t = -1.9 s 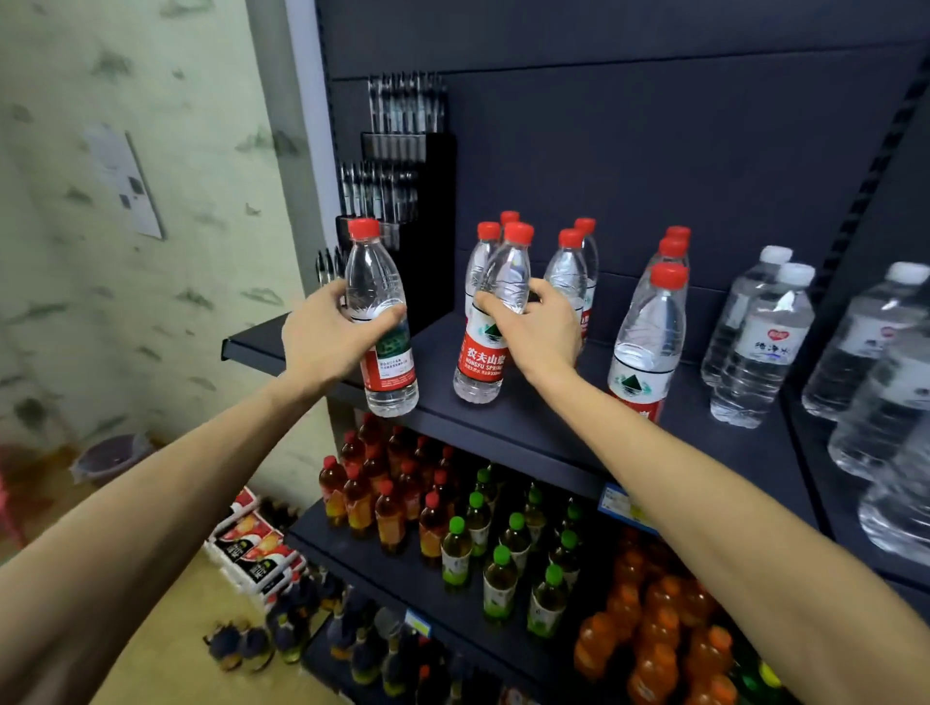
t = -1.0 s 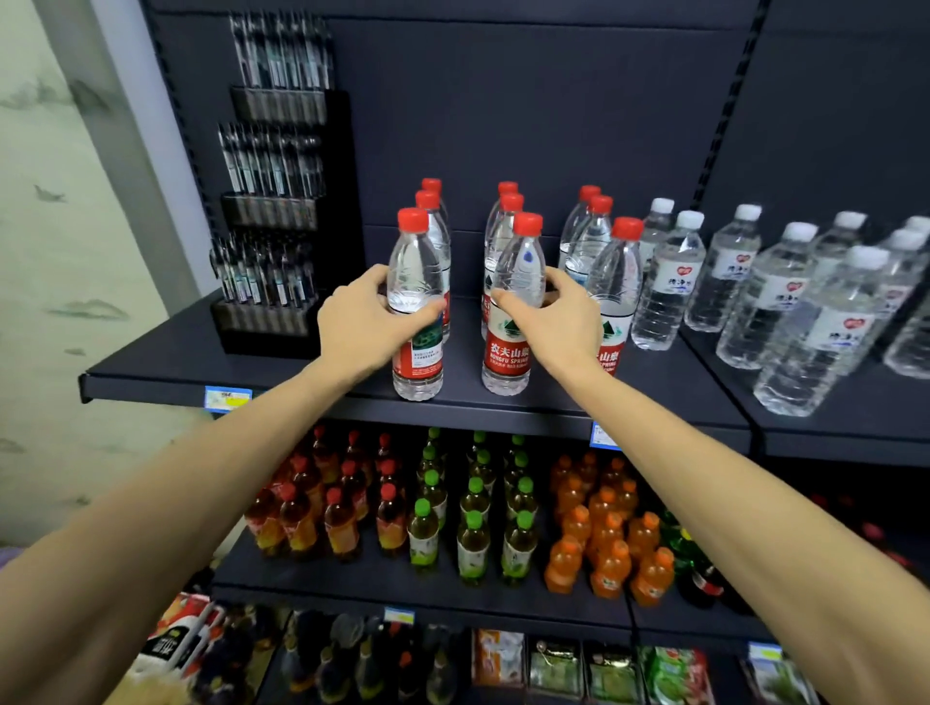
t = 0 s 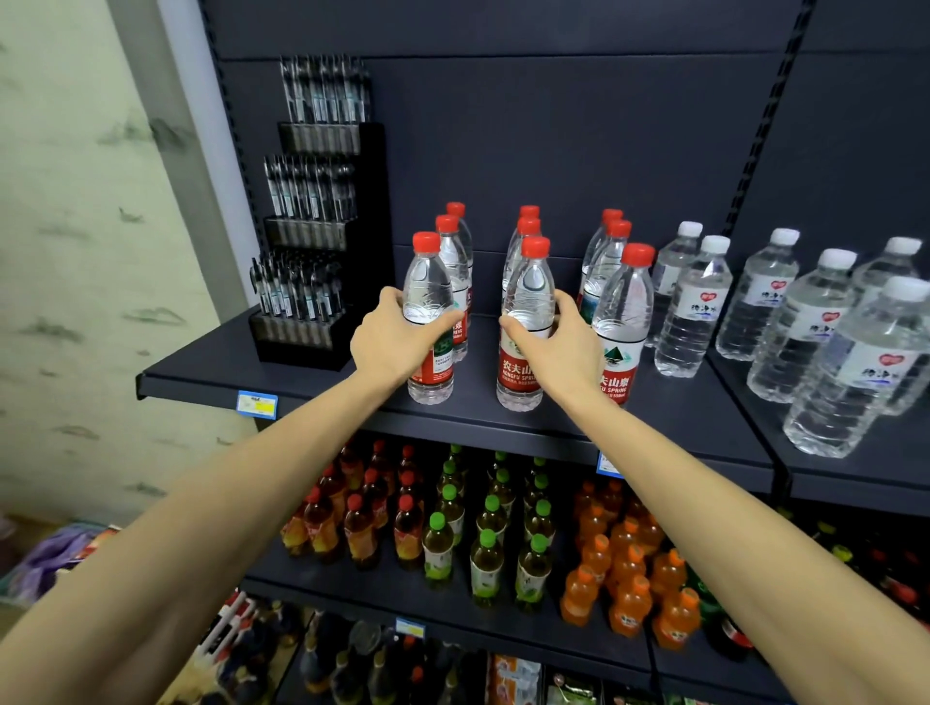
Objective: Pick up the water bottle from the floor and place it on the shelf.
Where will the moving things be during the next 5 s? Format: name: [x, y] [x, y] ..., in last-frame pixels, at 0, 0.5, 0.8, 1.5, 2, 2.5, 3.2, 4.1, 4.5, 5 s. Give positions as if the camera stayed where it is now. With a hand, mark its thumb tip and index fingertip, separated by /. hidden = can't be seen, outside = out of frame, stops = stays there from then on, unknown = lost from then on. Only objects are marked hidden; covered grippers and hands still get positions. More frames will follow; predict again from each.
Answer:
red-capped water bottle: [429, 321] [436, 319] [433, 319] [430, 321] [418, 318] [433, 320] [410, 314] stops
red-capped water bottle: [526, 327] [522, 323] [515, 321] [509, 316] stops
left hand: [463, 309]/[414, 307] [459, 318]/[417, 302] [464, 313]/[411, 305] [399, 383]/[378, 354] [291, 424]/[288, 403] [295, 454]/[293, 434] [380, 579]/[370, 569] outside outside outside
right hand: [505, 311]/[548, 288] [503, 310]/[545, 289] [501, 314]/[545, 287] [459, 347]/[492, 290] [397, 365]/[431, 329] [416, 367]/[437, 330] [419, 576]/[415, 543] outside outside outside

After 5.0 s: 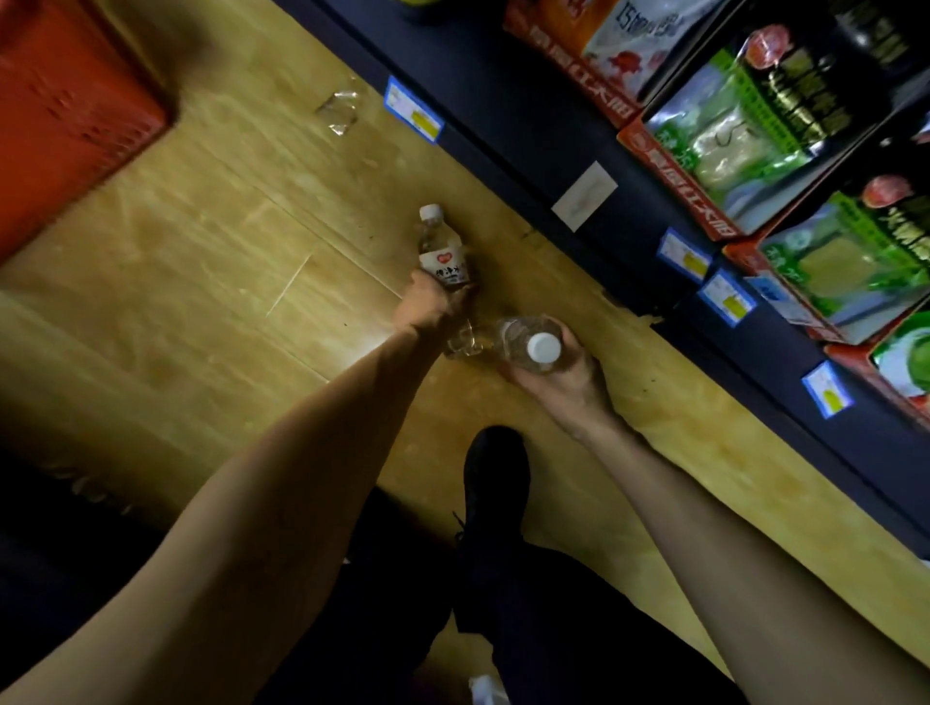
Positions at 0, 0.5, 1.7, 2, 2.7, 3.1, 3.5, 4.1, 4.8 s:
white-capped water bottle: [446, 279] [416, 299] hidden hidden hidden hidden hidden hidden hidden
left hand: [477, 286]/[434, 280] [448, 312]/[403, 294] unknown
right hand: [499, 369]/[539, 319] [506, 350]/[531, 330] unknown

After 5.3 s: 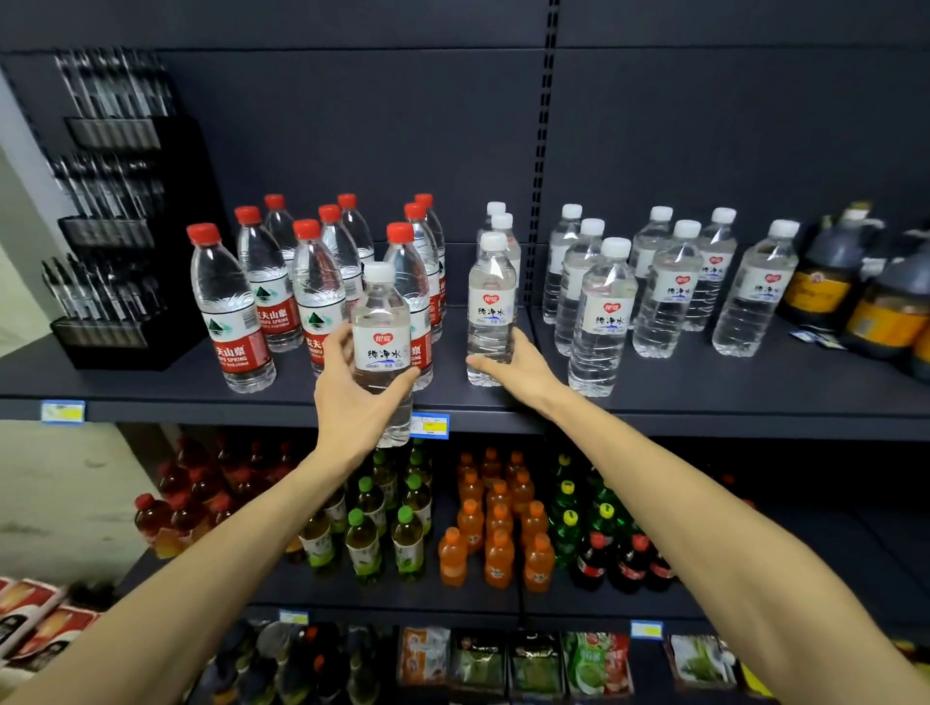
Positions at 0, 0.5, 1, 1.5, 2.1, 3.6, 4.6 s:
white-capped water bottle: [384, 356] [440, 369] [534, 376] [650, 356] [677, 331] [664, 322] [665, 320]
left hand: [418, 371]/[360, 328] [482, 384]/[424, 337] [606, 393]/[541, 350] [730, 374]/[674, 325] [765, 344]/[694, 304] [574, 399]/[569, 389] [571, 409]/[567, 398]
right hand: [465, 361]/[490, 334] [507, 378]/[521, 344] [656, 377]/[640, 369] [741, 366]/[729, 357] [740, 359]/[732, 332] [695, 369]/[692, 333] [678, 369]/[688, 337]

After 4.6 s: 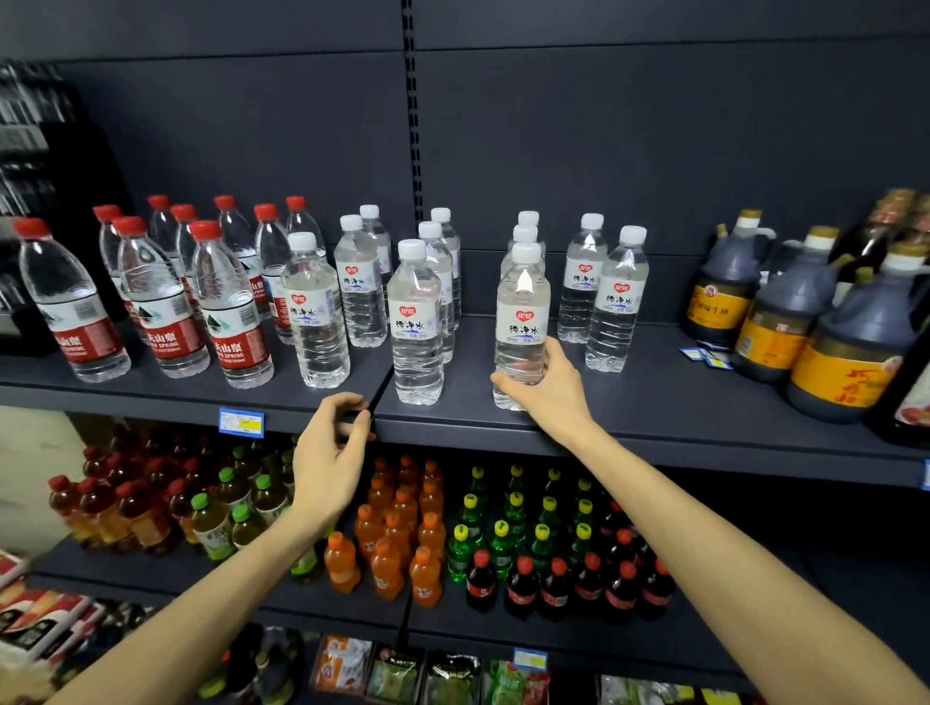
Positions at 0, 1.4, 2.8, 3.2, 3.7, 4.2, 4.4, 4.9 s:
white-capped water bottle: [618, 299] [592, 299] [585, 291] stops
left hand: [364, 414]/[364, 402] [427, 379]/[425, 371] [386, 382]/[389, 373] [377, 363]/[383, 357] [417, 348]/[424, 358] [436, 349]/[442, 362] [433, 344]/[440, 356] [342, 314]/[349, 315]
right hand: [495, 379]/[521, 346] [566, 339]/[604, 329] [596, 308]/[604, 297] [580, 320]/[589, 309] [576, 320]/[582, 308] [601, 316]/[602, 309] [623, 309]/[624, 305] [457, 324]/[473, 286]

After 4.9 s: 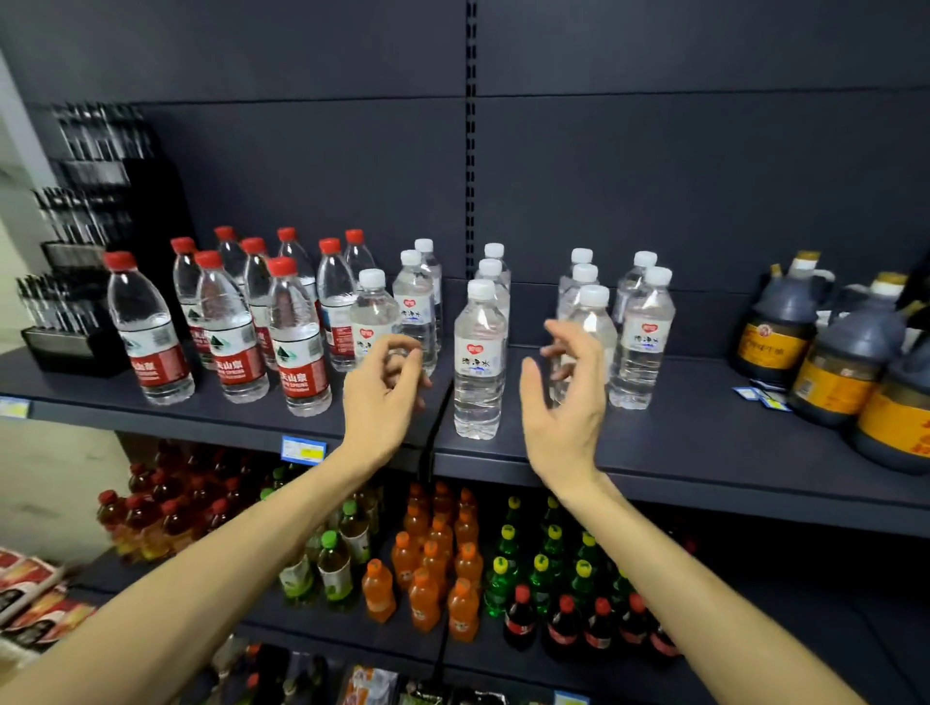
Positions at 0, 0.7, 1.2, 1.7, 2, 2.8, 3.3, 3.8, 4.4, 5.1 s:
white-capped water bottle: [375, 329] [375, 329] [375, 329] [375, 329] [375, 329] [375, 329] [375, 329] [381, 350] [385, 355] [391, 357]
left hand: [414, 351]/[419, 352] [218, 356]/[200, 336] [255, 357]/[233, 343] [233, 364]/[199, 334] [228, 303]/[220, 283] [401, 230]/[374, 204] [395, 314]/[349, 280] [401, 331]/[363, 309] [404, 323]/[368, 304] [358, 233]/[379, 268]
right hand: [530, 366]/[548, 330] [260, 400]/[297, 354] [274, 388]/[315, 361] [268, 389]/[319, 354] [285, 326]/[305, 293] [466, 239]/[470, 226] [452, 337]/[509, 311] [446, 347]/[500, 314] [440, 332]/[505, 311] [437, 199]/[455, 220]

